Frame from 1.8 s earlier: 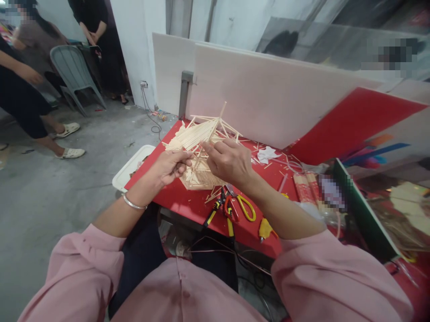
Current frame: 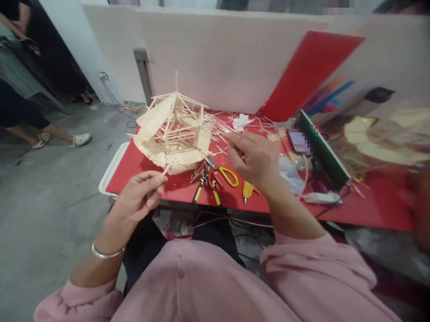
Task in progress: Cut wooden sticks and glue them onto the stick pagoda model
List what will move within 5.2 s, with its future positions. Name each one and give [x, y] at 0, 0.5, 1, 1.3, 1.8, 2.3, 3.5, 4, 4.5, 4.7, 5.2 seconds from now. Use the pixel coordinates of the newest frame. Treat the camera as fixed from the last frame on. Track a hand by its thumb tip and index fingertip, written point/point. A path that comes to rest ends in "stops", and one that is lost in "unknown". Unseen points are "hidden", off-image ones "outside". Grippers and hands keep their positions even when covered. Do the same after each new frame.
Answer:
short thin wooden stick: [165, 171] [200, 187] [217, 197] [211, 194] [204, 198] [202, 202] [182, 212] [180, 208] stops
scissors with red and yellow handles: [219, 173] [216, 171] [240, 180] [231, 186] [212, 205] [212, 209] [192, 225] [193, 222] [190, 222] [192, 221] [194, 219]
left hand: [167, 176]/[165, 179] [202, 196]/[198, 197] [219, 202]/[215, 202] [218, 197]/[215, 191] [209, 198]/[210, 203] [207, 200]/[208, 205] [186, 213]/[189, 213] [183, 210]/[184, 205] [182, 209]/[182, 207] [182, 208]/[183, 205] [185, 207]/[185, 205]
right hand: [228, 149]/[220, 138] [217, 181]/[222, 169] [224, 188]/[231, 170] [218, 198]/[224, 177] [204, 215]/[210, 192] [203, 221]/[208, 196] [187, 233]/[186, 221] [186, 231]/[184, 218] [183, 231]/[183, 216] [185, 230]/[183, 215] [184, 232]/[187, 207]

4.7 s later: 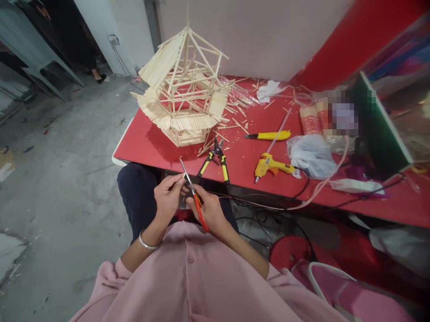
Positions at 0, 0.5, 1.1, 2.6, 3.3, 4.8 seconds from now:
short thin wooden stick: [183, 176] [183, 177] [186, 176] [178, 137] [172, 88] [169, 90]
scissors with red and yellow handles: [194, 192] [196, 190] [197, 191] [238, 141] [223, 145] [223, 145]
left hand: [185, 178]/[186, 175] [187, 176]/[187, 175] [190, 177]/[192, 175] [182, 143]/[176, 144] [169, 93]/[162, 103] [169, 89]/[164, 93]
right hand: [185, 199]/[186, 186] [184, 200]/[190, 178] [186, 201]/[191, 179] [234, 147]/[244, 144] [186, 92]/[178, 88] [185, 90]/[175, 82]

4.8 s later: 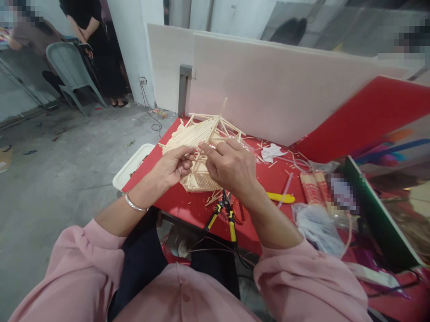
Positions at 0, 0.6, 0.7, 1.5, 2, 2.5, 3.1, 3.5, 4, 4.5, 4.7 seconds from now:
short thin wooden stick: [196, 150] [193, 151] [193, 160] [221, 215] [225, 213] [225, 223] [220, 229] [215, 227] [210, 229] stops
scissors with red and yellow handles: [239, 210] [239, 210] [239, 210] [243, 198] [258, 219] [229, 238] [227, 248] [222, 249] [218, 247] stops
left hand: [195, 149]/[192, 152] [190, 160]/[184, 164] [190, 171]/[184, 175] [225, 221]/[218, 215] [227, 218]/[223, 214] [235, 229]/[227, 223] [229, 233]/[224, 232] [218, 231]/[215, 231] [214, 232]/[211, 231] [219, 235]/[212, 229] [219, 236]/[213, 228]
right hand: [210, 154]/[201, 144] [212, 157]/[202, 146] [218, 164]/[209, 150] [241, 209]/[250, 199] [239, 227]/[254, 207] [218, 245]/[229, 220] [218, 255]/[222, 231] [214, 258]/[216, 237] [209, 253]/[217, 233] stops

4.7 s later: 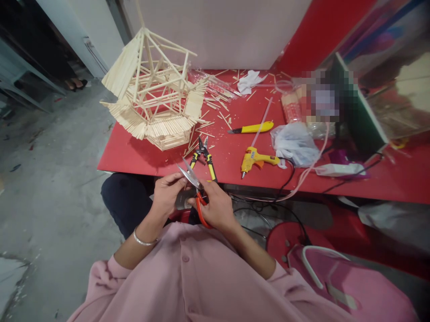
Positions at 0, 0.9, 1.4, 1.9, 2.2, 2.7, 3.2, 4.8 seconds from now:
short thin wooden stick: [185, 176] [186, 175] [184, 173] [183, 175] [183, 175] [184, 174] [175, 160] [131, 100]
scissors with red and yellow handles: [200, 190] [200, 187] [200, 187] [200, 190] [199, 190] [202, 190] [216, 138] [221, 145]
left hand: [192, 179]/[188, 175] [191, 175]/[187, 172] [185, 175]/[186, 177] [183, 176]/[185, 176] [183, 176]/[185, 176] [184, 176]/[185, 174] [176, 163]/[173, 162] [133, 106]/[126, 100]
right hand: [190, 197]/[196, 180] [191, 196]/[194, 180] [192, 198]/[195, 179] [192, 200]/[192, 182] [191, 201]/[192, 182] [196, 197]/[196, 184] [217, 144]/[221, 143] [257, 138]/[254, 136]

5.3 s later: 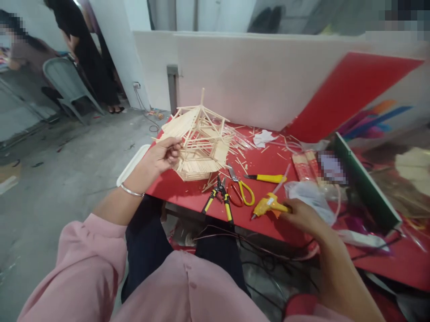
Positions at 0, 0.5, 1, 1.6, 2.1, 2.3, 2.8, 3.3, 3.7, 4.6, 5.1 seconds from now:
yellow hot glue gun: [269, 205] [272, 145] [221, 120] [215, 112] [216, 114] [216, 113] [216, 115] [216, 116] [208, 118] [212, 117] [218, 116]
right hand: [280, 211]/[281, 213] [271, 168]/[268, 159] [228, 132]/[237, 135] [223, 127]/[234, 116] [227, 128]/[239, 114] [229, 128]/[239, 115] [228, 129]/[239, 116] [228, 130]/[239, 117] [221, 131]/[229, 120] [224, 131]/[233, 120] [229, 131]/[240, 120]

